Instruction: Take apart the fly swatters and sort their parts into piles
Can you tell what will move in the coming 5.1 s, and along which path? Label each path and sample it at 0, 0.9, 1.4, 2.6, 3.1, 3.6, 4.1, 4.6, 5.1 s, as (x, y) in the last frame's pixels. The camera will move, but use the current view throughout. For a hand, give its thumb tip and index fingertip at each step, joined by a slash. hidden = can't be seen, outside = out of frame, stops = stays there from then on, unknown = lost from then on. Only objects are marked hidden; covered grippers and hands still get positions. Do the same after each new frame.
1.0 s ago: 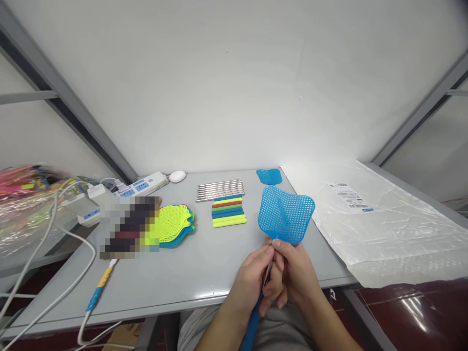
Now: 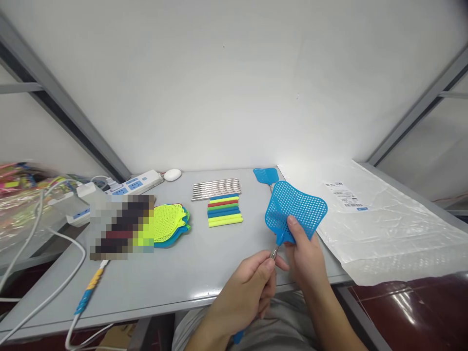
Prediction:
blue telescopic fly swatter: (275, 252) (267, 245) (268, 248) (292, 229) (270, 239) (264, 235) (271, 248) (270, 248) (265, 246)
left hand: (272, 259)/(288, 267) (267, 250)/(272, 268) (260, 250)/(267, 270) (263, 255)/(278, 278) (265, 248)/(275, 266) (264, 248)/(270, 252) (274, 251)/(279, 266) (273, 251)/(277, 270) (269, 247)/(274, 260)
right hand: (291, 217)/(286, 218) (266, 240)/(265, 245) (269, 237)/(272, 247) (298, 217)/(296, 220) (272, 228)/(270, 233) (264, 238)/(264, 241) (275, 228)/(266, 233) (275, 229)/(262, 228) (267, 237)/(256, 242)

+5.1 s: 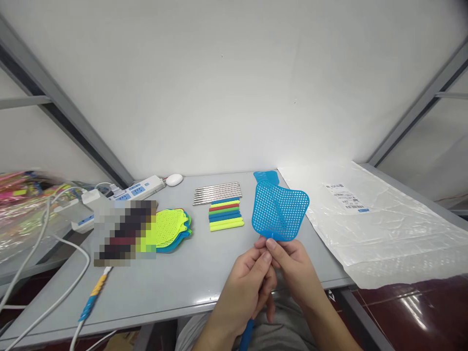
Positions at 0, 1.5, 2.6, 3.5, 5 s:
blue telescopic fly swatter: (266, 250) (279, 235) (303, 231) (316, 223) (331, 226)
left hand: (270, 251)/(275, 264) (268, 252)/(271, 261) (251, 255)/(250, 258) (254, 253)/(255, 254) (242, 242)/(239, 243)
right hand: (268, 241)/(257, 245) (278, 236)/(271, 239) (325, 221)/(317, 220) (296, 234)/(289, 227) (304, 225)/(292, 229)

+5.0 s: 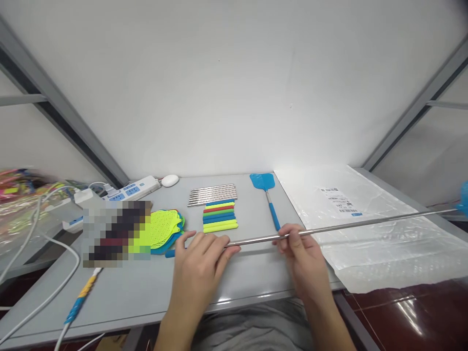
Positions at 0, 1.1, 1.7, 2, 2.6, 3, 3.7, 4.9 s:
blue telescopic fly swatter: (322, 230) (296, 235) (259, 240) (245, 241) (244, 237) (248, 235) (246, 236) (241, 243)
left hand: (234, 245)/(232, 246) (181, 249)/(197, 265) (81, 260)/(110, 273) (42, 269)/(83, 283) (41, 264)/(78, 271) (70, 256)/(89, 259) (68, 259)/(93, 263) unknown
right hand: (296, 228)/(284, 232) (306, 226)/(294, 233) (307, 226)/(298, 228) (311, 224)/(303, 226) (351, 215)/(344, 217) (343, 218)/(334, 218) (332, 219)/(324, 220) (318, 223)/(307, 221)

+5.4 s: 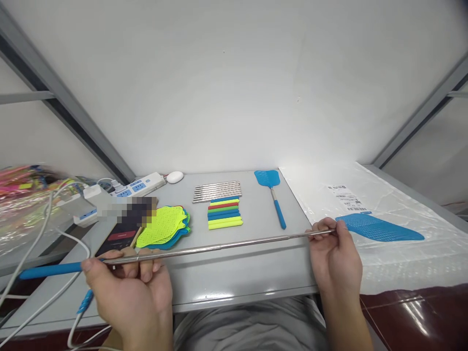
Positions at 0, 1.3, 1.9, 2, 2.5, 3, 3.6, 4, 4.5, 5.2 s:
blue telescopic fly swatter: (234, 245) (220, 251) (237, 238) (238, 236) (261, 239) (268, 243) (265, 240) (301, 207) (292, 188) (287, 194)
left hand: (92, 258)/(117, 264) (100, 267)/(133, 268) (141, 245)/(160, 244) (125, 248)/(148, 246) (148, 243)/(162, 254) (195, 244)/(203, 266) (198, 242)/(198, 272) (251, 238)/(259, 263) (281, 239)/(278, 235) (282, 223)/(283, 217)
right hand: (341, 221)/(330, 221) (336, 231)/(325, 222) (321, 225)/(324, 210) (326, 224)/(328, 210) (339, 227)/(343, 218) (317, 236)/(315, 231) (313, 232)/(308, 225) (268, 243)/(265, 237) (302, 204)/(302, 199) (289, 206)/(290, 200)

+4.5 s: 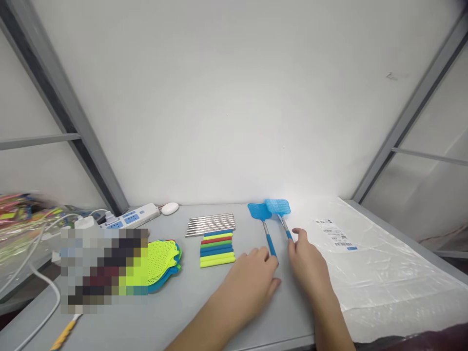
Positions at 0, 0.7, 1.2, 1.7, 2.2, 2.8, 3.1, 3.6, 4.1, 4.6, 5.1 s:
blue telescopic fly swatter: (284, 223) (280, 229) (280, 228) (279, 229) (280, 234) (278, 227) stops
neon yellow handle grip: (218, 262) (218, 262) (218, 262) (218, 262) (218, 262) (218, 262) (218, 262) (218, 266) (218, 274) (219, 282) (254, 285)
telescopic metal rod: hidden hidden hidden hidden hidden (212, 220) (212, 220) (209, 207) (222, 209) (263, 240) (310, 250)
left hand: (275, 278)/(272, 273) (276, 260)/(277, 253) (278, 263)/(278, 249) (281, 266)/(279, 251) (273, 273)/(270, 256) (199, 288)/(201, 286) (197, 287)/(203, 277) (200, 286)/(207, 271) (202, 292)/(201, 289) (208, 291)/(214, 283) (263, 283)/(265, 282)
right hand: (294, 240)/(293, 234) (282, 241)/(283, 235) (280, 244)/(280, 235) (281, 247)/(280, 237) (278, 244)/(280, 237) (202, 218)/(202, 220) (198, 222)/(198, 216) (201, 207)/(203, 209) (218, 211)/(217, 206) (264, 214)/(257, 225) (335, 220)/(329, 256)

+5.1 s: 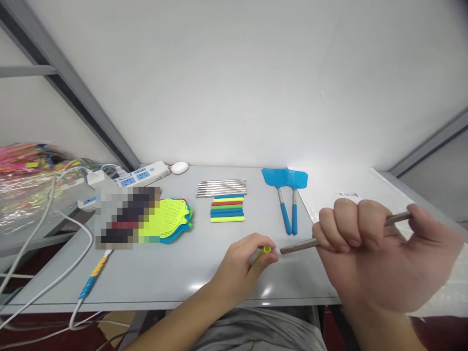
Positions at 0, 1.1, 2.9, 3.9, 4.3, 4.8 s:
neon yellow handle grip: (263, 253) (264, 255) hidden (259, 252) (243, 244) (231, 246)
telescopic metal rod: (344, 232) (325, 240) hidden (281, 244) (273, 248) (260, 249)
left hand: (274, 254)/(276, 253) (269, 258)/(275, 259) (258, 249)/(269, 240) (260, 256)/(263, 249) (220, 242)/(230, 240) (207, 239)/(217, 246)
right hand: (414, 203)/(381, 249) (407, 212)/(376, 258) (231, 220)/(249, 243) (329, 216)/(295, 239) (311, 244)/(290, 255) (288, 245)/(284, 268)

